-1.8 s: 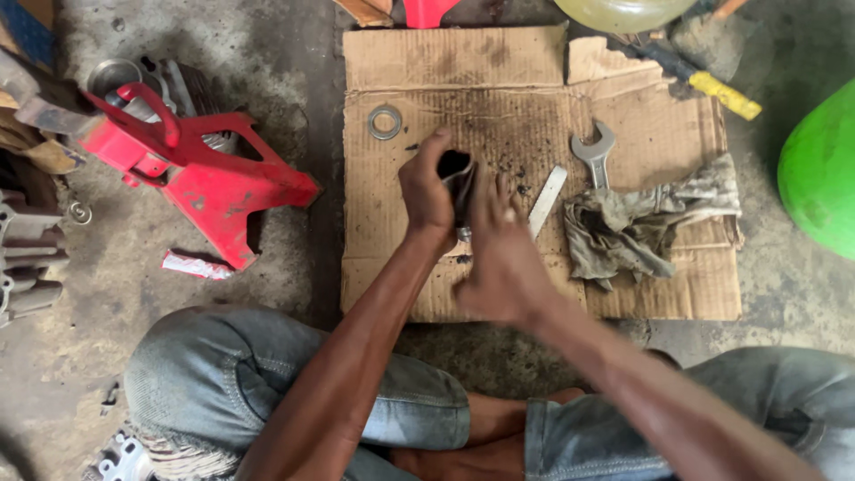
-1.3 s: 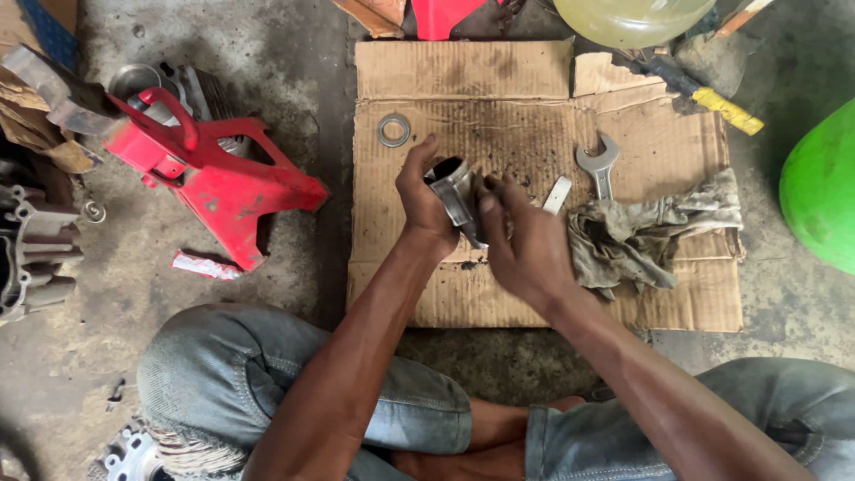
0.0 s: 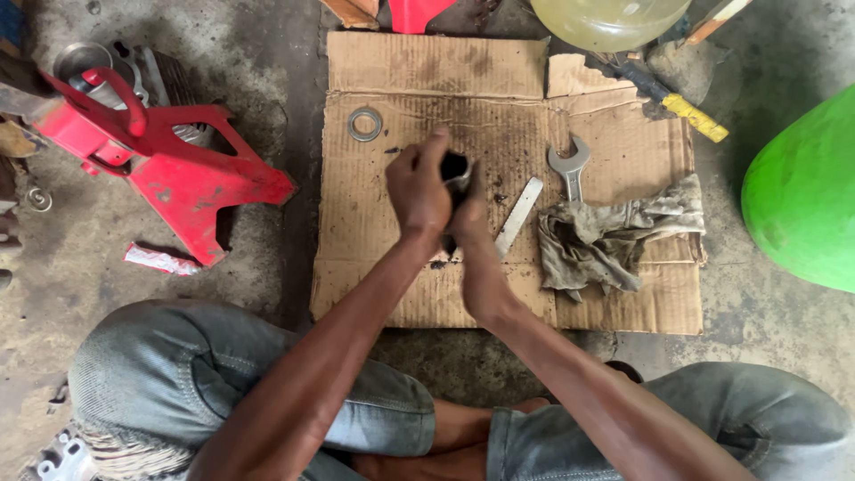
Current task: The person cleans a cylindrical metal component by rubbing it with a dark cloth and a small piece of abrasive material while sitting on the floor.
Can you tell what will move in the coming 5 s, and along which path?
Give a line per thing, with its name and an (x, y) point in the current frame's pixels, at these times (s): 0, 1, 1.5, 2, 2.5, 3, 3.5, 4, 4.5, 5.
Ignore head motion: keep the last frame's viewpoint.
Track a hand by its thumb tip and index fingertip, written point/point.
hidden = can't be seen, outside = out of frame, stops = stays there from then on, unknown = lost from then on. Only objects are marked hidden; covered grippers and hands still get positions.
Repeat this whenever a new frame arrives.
cylindrical metal joint housing: (456, 184) (445, 185) (455, 189) (449, 191) (449, 195) (441, 197) (425, 190) (440, 193) (469, 204) (414, 210)
small dark piece of sandpaper: (468, 198) (453, 204) (463, 206) (457, 211) (452, 212) (448, 214) (454, 231) (476, 233) (515, 225) (470, 200)
left hand: (441, 136)/(448, 167) (426, 137)/(444, 165) (437, 133)/(462, 169) (431, 141)/(456, 171) (435, 151)/(457, 181) (425, 143)/(460, 170) (379, 141)/(422, 163) (430, 143)/(437, 158) (436, 254)/(457, 175) (390, 240)/(381, 198)
right hand: (465, 197)/(481, 157) (456, 202)/(469, 160) (432, 228)/(489, 166) (413, 257)/(482, 174) (417, 234)/(478, 153) (405, 238)/(467, 151) (458, 222)/(472, 162) (463, 205)/(459, 213) (492, 195)/(486, 212) (458, 225)/(455, 187)

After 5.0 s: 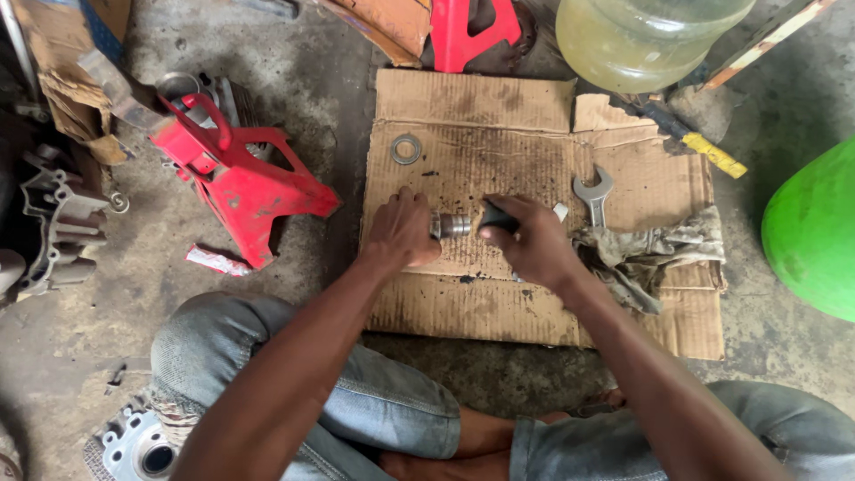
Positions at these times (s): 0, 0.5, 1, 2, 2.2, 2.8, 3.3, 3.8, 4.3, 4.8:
cylindrical metal joint housing: (445, 226) (437, 229) (436, 229) (450, 231) (447, 226) (454, 235) (456, 237) (458, 239) (441, 224) (436, 232)
small dark piece of sandpaper: (497, 216) (446, 212) (441, 213) (458, 225) (453, 217) (454, 234) (457, 240) (461, 246) (504, 214) (437, 215)
left hand: (421, 251)/(416, 214) (425, 253)/(419, 207) (424, 250)/(423, 211) (452, 253)/(432, 211) (446, 261)/(430, 220) (444, 268)/(429, 212) (444, 252)/(434, 214) (448, 269)/(434, 212) (423, 255)/(415, 205) (420, 264)/(409, 220)
right hand: (485, 238)/(484, 205) (457, 284)/(441, 206) (456, 264)/(440, 197) (454, 246)/(453, 220) (443, 231)/(454, 215) (417, 276)/(459, 216) (407, 244)/(446, 191) (441, 290)/(460, 221) (505, 225)/(507, 216) (461, 261)/(434, 201)

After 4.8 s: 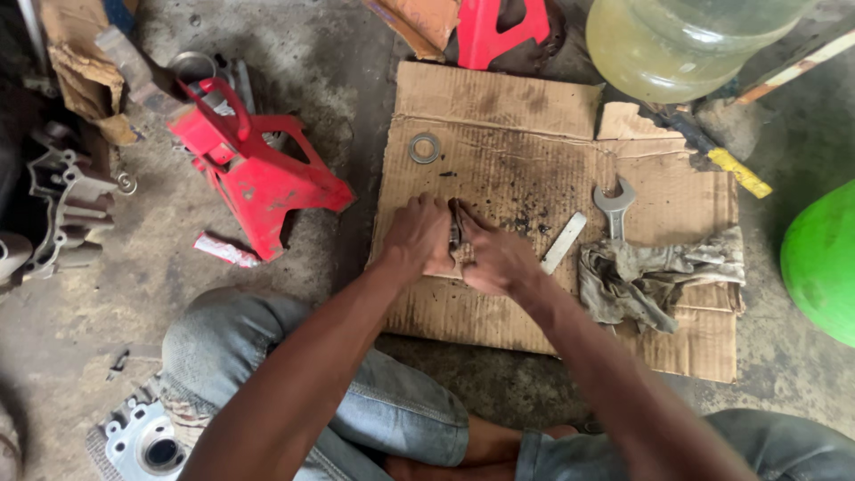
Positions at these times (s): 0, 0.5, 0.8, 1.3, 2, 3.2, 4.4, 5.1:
small dark piece of sandpaper: (457, 215) (460, 216) (462, 215) (461, 220) (462, 219) (456, 220) (460, 217) (465, 232)
right hand: (479, 264)/(454, 201) (482, 286)/(466, 203) (483, 278)/(466, 202) (480, 275)/(468, 209) (485, 275)/(465, 210) (454, 283)/(461, 200) (489, 276)/(461, 206) (495, 287)/(466, 216)

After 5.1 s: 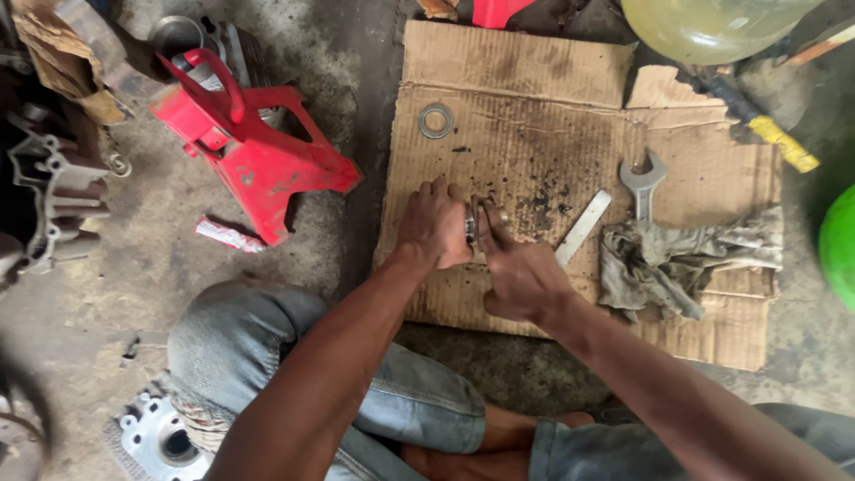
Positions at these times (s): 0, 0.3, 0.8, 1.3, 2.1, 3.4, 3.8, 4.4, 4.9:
cylindrical metal joint housing: (470, 224) (472, 224) (472, 228) (475, 225) (479, 221) (506, 212) (523, 203) (528, 219) (543, 238)
small dark piece of sandpaper: (480, 218) (481, 208) (477, 201) (483, 226) (509, 222) (548, 223) (551, 228) (529, 247) (545, 266)
left hand: (462, 251)/(447, 197) (464, 247)/(454, 194) (463, 255)/(451, 202) (468, 252)/(452, 194) (460, 247)/(459, 195) (528, 177)/(517, 198) (544, 177)/(530, 180) (545, 193)/(530, 202) (564, 208)/(556, 209)
right hand: (510, 276)/(480, 199) (507, 270)/(481, 192) (495, 249)/(471, 187) (503, 290)/(483, 210) (550, 248)/(515, 228) (525, 240)/(534, 218) (544, 228)/(550, 197) (521, 254)/(541, 212) (513, 293)/(508, 280)

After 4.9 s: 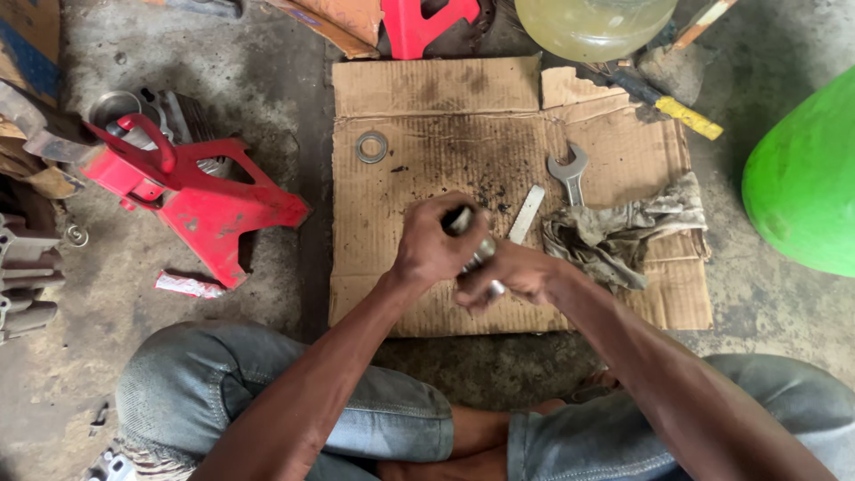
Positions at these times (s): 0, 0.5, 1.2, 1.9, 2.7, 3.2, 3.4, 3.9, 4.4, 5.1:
cylindrical metal joint housing: (474, 244) (476, 237) (466, 219) (463, 212) (446, 210) (430, 213) (444, 225) (444, 224) (437, 214) (443, 218)
small dark piece of sandpaper: (482, 270) (482, 265) hidden hidden (479, 209) (440, 230) (472, 222) (461, 220) (445, 240) (446, 237)
left hand: (486, 213)/(482, 217) (486, 206)/(485, 207) (474, 188)/(472, 187) (457, 173)/(443, 162) (422, 160)/(423, 168) (420, 180)/(411, 181) (431, 184)/(421, 184) (432, 179)/(421, 181) (429, 181)/(425, 186) (438, 180)/(440, 182)
right hand: (454, 298)/(453, 289) (458, 279)/(457, 266) (451, 276)/(483, 230) (446, 263)/(466, 246) (482, 201)/(474, 205) (460, 247)/(434, 230) (496, 228)/(460, 215) (502, 229)/(450, 232) (488, 242)/(445, 244) (465, 227)/(451, 233)

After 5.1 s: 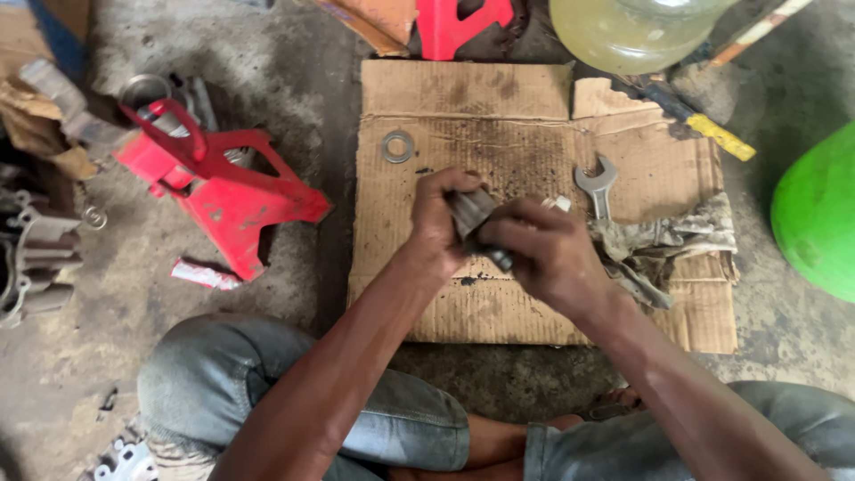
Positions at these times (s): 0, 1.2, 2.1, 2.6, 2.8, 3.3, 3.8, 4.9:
cylindrical metal joint housing: (474, 220) (478, 230) (480, 214) (482, 222) (484, 220) (483, 224) (470, 205) (477, 197)
small dark piece of sandpaper: (481, 239) (502, 221) (482, 244) (497, 231) (498, 232) (516, 220) (537, 213) (509, 213)
left hand: (473, 182)/(474, 184) (466, 185)/(460, 193) (477, 183)/(470, 182) (479, 188)/(471, 180) (477, 181)/(466, 182) (473, 183)/(482, 180) (450, 177)/(471, 154) (466, 175)/(475, 153)
right hand: (500, 230)/(487, 235) (526, 211)/(493, 211) (523, 238)/(482, 247) (533, 236)/(494, 248) (532, 237)/(496, 245) (540, 227)/(507, 223) (545, 213)/(527, 208) (489, 242)/(503, 247)

